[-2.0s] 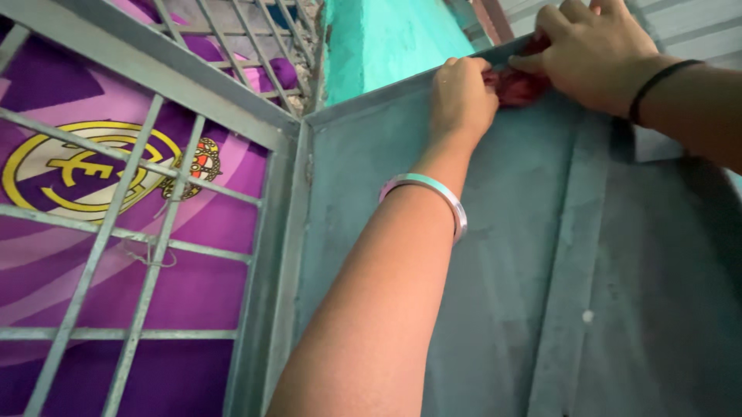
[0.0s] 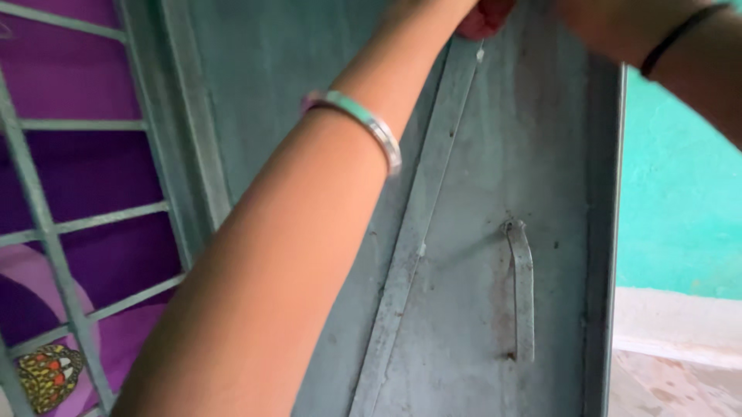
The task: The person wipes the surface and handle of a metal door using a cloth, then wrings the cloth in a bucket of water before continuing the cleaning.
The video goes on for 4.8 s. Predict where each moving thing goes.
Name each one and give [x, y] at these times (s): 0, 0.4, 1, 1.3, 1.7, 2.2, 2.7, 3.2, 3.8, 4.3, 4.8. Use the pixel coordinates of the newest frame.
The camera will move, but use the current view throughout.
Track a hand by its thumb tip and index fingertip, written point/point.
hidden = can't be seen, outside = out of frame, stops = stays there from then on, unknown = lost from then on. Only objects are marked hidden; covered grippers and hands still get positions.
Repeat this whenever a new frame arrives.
red cloth: hidden [514, 106] [505, 244] [528, 261] [512, 256] [509, 358] [526, 353] [509, 338] [519, 376] [573, 263] [548, 216]

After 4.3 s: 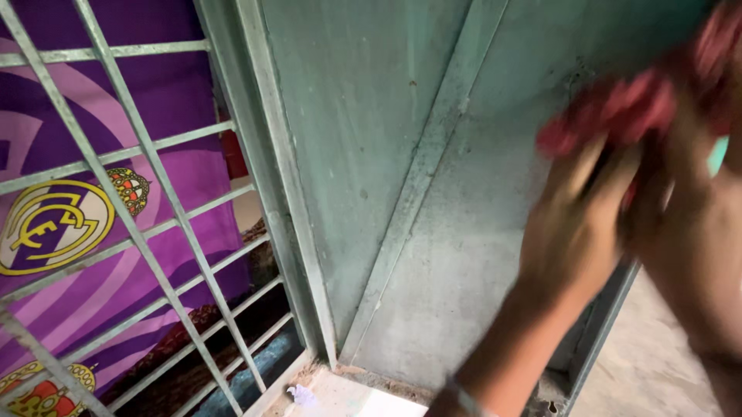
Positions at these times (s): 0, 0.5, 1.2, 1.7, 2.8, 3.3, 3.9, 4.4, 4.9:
red cloth: [640, 107] [627, 51] [641, 98] [601, 231] [501, 379] [489, 376] outside outside outside
left hand: [615, 192]/[622, 153] [625, 116]/[621, 114] [606, 161]/[606, 165] [566, 308]/[564, 288] [479, 396]/[481, 397] [458, 395]/[460, 398] outside outside outside
right hand: [659, 177]/[654, 112] [651, 95]/[634, 31] [609, 181]/[605, 126] [585, 280]/[588, 246] [532, 397]/[535, 386] [510, 396]/[510, 378] outside outside outside

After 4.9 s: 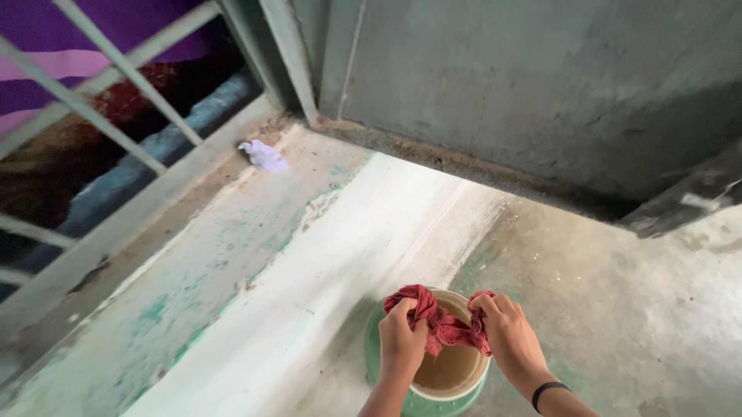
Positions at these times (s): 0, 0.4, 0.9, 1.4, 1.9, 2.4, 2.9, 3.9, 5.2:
red cloth: [443, 324] [439, 312] [443, 327] [434, 325] [430, 325] [434, 338] [445, 338] [437, 343] [419, 336]
left hand: [421, 319]/[421, 307] [431, 323]/[430, 310] [429, 347]/[430, 330] [436, 335]/[429, 330] [430, 343]/[416, 326] [451, 359]/[425, 319] [431, 353]/[428, 339] [440, 375]/[431, 330] [440, 346]/[438, 341]
right hand: [486, 323]/[474, 308] [459, 327]/[448, 304] [451, 357]/[442, 333] [429, 345]/[428, 312] [451, 349]/[447, 319] [446, 349]/[438, 333] [452, 336]/[453, 327] [438, 357]/[429, 330] [444, 358]/[425, 318]

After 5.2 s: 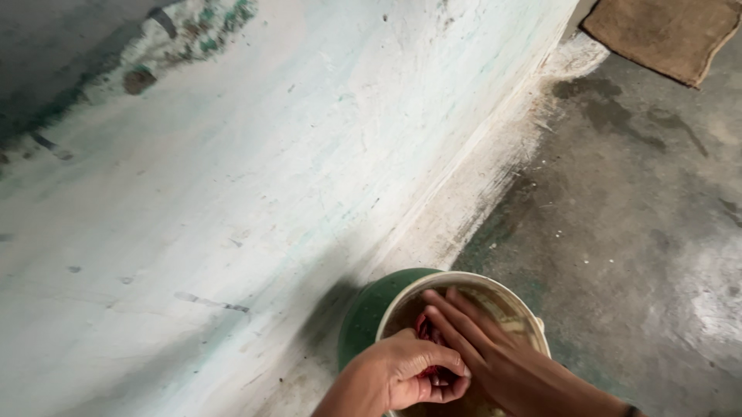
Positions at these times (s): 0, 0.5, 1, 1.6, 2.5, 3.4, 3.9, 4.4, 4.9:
red cloth: [431, 345] [448, 357] [455, 357] [467, 363] hidden hidden hidden hidden hidden
left hand: [467, 363]/[463, 354] [472, 386]/[455, 375] [464, 367]/[438, 354] [464, 383]/[444, 352] unknown
right hand: [472, 382]/[441, 316] [452, 356]/[420, 312] [458, 354]/[452, 339] [489, 403]/[477, 372] unknown

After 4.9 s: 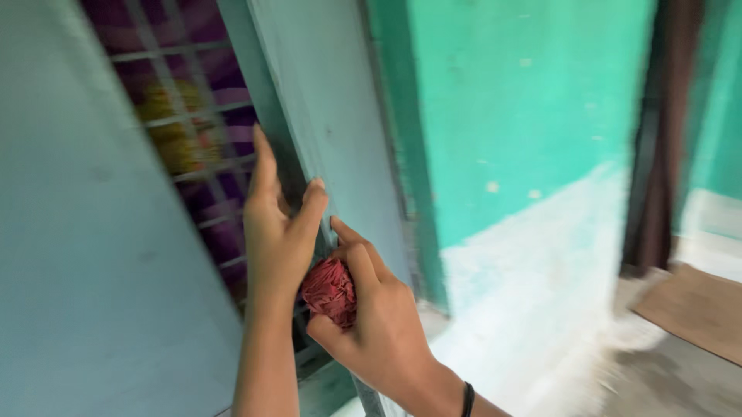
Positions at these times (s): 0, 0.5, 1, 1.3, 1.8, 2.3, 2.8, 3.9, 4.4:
red cloth: [332, 292] [255, 237] [188, 128] [201, 177] outside outside outside [126, 33] [153, 19]
grey metal door panel with handle: [336, 151] [287, 149] [281, 127] stops
left hand: [320, 181]/[269, 120] [161, 203]/[153, 191] [164, 193]/[155, 186] [167, 191]/[158, 185] [142, 159]/[109, 130] [88, 22]/outside outside outside outside
right hand: [322, 315]/[337, 254] [227, 234]/[245, 218] [180, 168]/[150, 125] [223, 198]/[180, 202] [121, 27]/outside outside outside [296, 8]/outside outside

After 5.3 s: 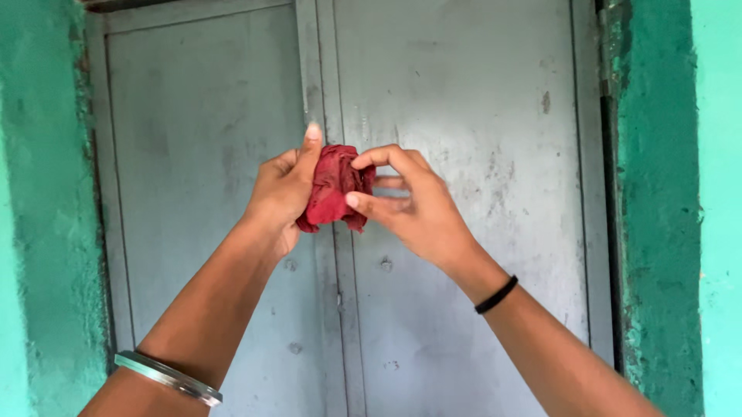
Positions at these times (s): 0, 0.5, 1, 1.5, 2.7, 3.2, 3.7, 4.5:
red cloth: [336, 188] [406, 190] [376, 166] [351, 144] [345, 29] [346, 42] outside [330, 39]
left hand: [314, 130]/[331, 168] [298, 172]/[281, 191] [337, 144]/[338, 147] [337, 153]/[337, 127] [332, 36]/[338, 12] [332, 62]/[340, 21] outside [330, 51]/[324, 34]
right hand: [349, 199]/[356, 167] [400, 168]/[399, 154] [415, 149]/[395, 132] [348, 180]/[340, 148] [345, 49]/[331, 22] [355, 60]/[336, 42] outside [340, 48]/[326, 27]

